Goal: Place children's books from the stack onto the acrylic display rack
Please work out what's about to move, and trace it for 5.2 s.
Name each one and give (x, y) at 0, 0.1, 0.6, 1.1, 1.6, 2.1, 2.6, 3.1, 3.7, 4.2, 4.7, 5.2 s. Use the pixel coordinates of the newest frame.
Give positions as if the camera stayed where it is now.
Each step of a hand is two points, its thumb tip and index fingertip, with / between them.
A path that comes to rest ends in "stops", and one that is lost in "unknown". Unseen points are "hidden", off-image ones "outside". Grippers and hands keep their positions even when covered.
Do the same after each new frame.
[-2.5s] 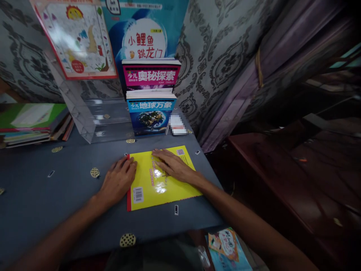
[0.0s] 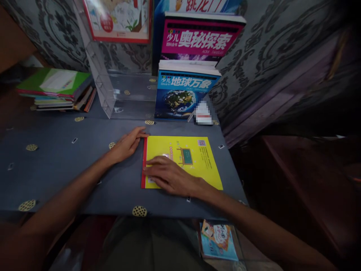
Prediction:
yellow workbook with red edge: (179, 161) (180, 162) (180, 163) (180, 159) (179, 159) (178, 162) (179, 148) (183, 134) (173, 160) stops
left hand: (141, 139)/(147, 129) (142, 140)/(148, 130) (161, 153)/(169, 148) (196, 189)/(211, 188) (194, 191)/(209, 187) (192, 188)/(204, 180) (185, 158)/(200, 152) (178, 105)/(177, 98) (153, 139)/(148, 129) (154, 144)/(155, 140) (153, 144)/(156, 137) (153, 144)/(155, 137)
right hand: (150, 178)/(141, 176) (153, 190)/(143, 188) (198, 168)/(187, 162) (230, 198)/(220, 187) (216, 168)/(207, 156) (205, 141)/(198, 134) (217, 139)/(200, 141) (230, 129)/(219, 116) (192, 137)/(191, 135) (187, 138)/(187, 133) (152, 142)/(148, 130) (154, 140)/(154, 127)

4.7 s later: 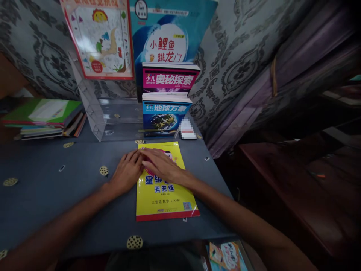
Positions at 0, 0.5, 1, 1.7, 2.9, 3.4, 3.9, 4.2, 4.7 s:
yellow workbook with red edge: (164, 179) (164, 179) (164, 179) (163, 179) (163, 169) stops
left hand: (144, 164)/(147, 156) (144, 163)/(146, 156) (144, 163)/(146, 156) (179, 161)/(181, 154) (185, 204)/(192, 193) (184, 201)/(190, 191) (151, 159)/(155, 152) stops
right hand: (142, 162)/(138, 151) (144, 160)/(144, 147) (175, 149)/(168, 142) (180, 143)/(171, 137) (168, 148)/(166, 144) (170, 152)/(165, 146) (149, 187)/(135, 182) (132, 246)/(123, 213) (184, 221)/(188, 195)

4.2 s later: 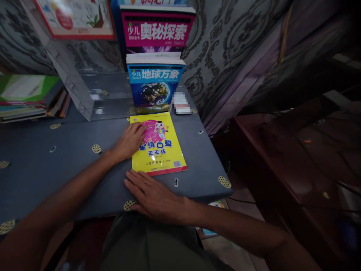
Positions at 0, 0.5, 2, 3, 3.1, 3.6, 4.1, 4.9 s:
yellow workbook with red edge: (156, 142) (156, 143) (130, 152) (134, 152) (134, 152) (134, 152) (131, 153) (128, 156)
left hand: (144, 134)/(148, 128) (146, 134)/(148, 128) (166, 145)/(163, 138) (165, 140)/(164, 139) (165, 140)/(164, 139) (164, 141)/(164, 139) (163, 143)/(163, 138) (155, 147)/(160, 138)
right hand: (129, 208)/(119, 184) (177, 186)/(179, 164) (176, 117)/(168, 121) (179, 119)/(168, 124) (180, 119)/(169, 124) (185, 120)/(172, 122) (175, 129)/(170, 139) (169, 138)/(169, 141)

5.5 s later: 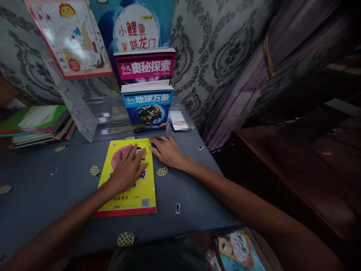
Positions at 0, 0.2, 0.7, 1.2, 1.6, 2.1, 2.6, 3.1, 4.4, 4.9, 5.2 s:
yellow workbook with red edge: (128, 175) (130, 173) (130, 168) (131, 169) (133, 168) (136, 168) (136, 169) (135, 167) (129, 173) stops
left hand: (146, 163)/(145, 150) (145, 159)/(143, 147) (150, 175)/(152, 161) (156, 199)/(159, 186) (156, 198)/(159, 189) (155, 197)/(161, 188) (152, 194)/(160, 188) (152, 194)/(159, 188) (142, 149)/(144, 140) (95, 157)/(112, 153) (104, 159)/(123, 160)
right hand: (150, 147)/(149, 143) (147, 143)/(145, 138) (147, 142)/(143, 138) (148, 146)/(144, 141) (162, 169)/(151, 165) (170, 178)/(158, 173) (171, 177)/(158, 174) (165, 195)/(159, 197) (163, 207)/(159, 209) (160, 206)/(156, 207) (161, 205)/(155, 206)

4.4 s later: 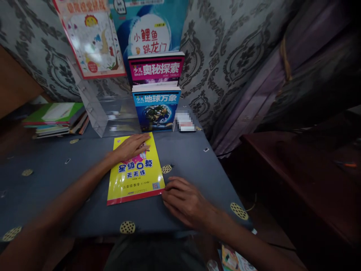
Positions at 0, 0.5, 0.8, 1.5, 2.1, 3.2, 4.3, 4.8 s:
yellow workbook with red edge: (135, 166) (135, 165) (135, 164) (145, 153) (162, 142) (157, 165) stops
left hand: (149, 146)/(151, 138) (105, 150)/(121, 148) (113, 152)/(130, 155) (124, 149)/(123, 146) (134, 140)/(137, 124) (164, 162)/(167, 149) (147, 157)/(146, 145) (142, 155)/(142, 143)
right hand: (165, 201)/(161, 202) (162, 200)/(159, 200) (163, 198)/(158, 199) (176, 178)/(170, 175) (185, 168)/(179, 174) (183, 178)/(186, 161) (152, 164)/(160, 145) (164, 173)/(173, 155)

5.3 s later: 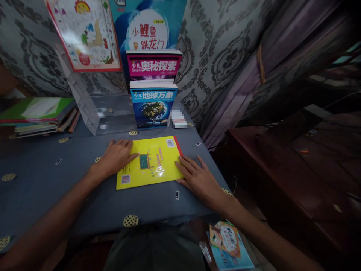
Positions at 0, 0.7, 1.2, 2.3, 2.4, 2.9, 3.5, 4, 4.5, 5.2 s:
yellow workbook with red edge: (151, 160) (163, 175) (158, 164) (156, 162) (156, 161) (155, 162) (155, 161) (156, 158) (165, 153) (152, 127)
left hand: (137, 153)/(132, 148) (147, 178)/(141, 179) (145, 159)/(142, 148) (145, 152)/(143, 142) (145, 152)/(142, 142) (145, 152)/(143, 142) (127, 163)/(144, 168) (138, 160)/(149, 165) (148, 144)/(148, 151) (132, 129)/(143, 125)
right hand: (176, 178)/(173, 164) (167, 155)/(162, 147) (158, 150)/(155, 142) (153, 147)/(157, 135) (154, 153)/(157, 140) (161, 181)/(158, 164) (163, 182)/(158, 166) (163, 184)/(159, 166) (173, 185)/(165, 165) (168, 142)/(163, 139)

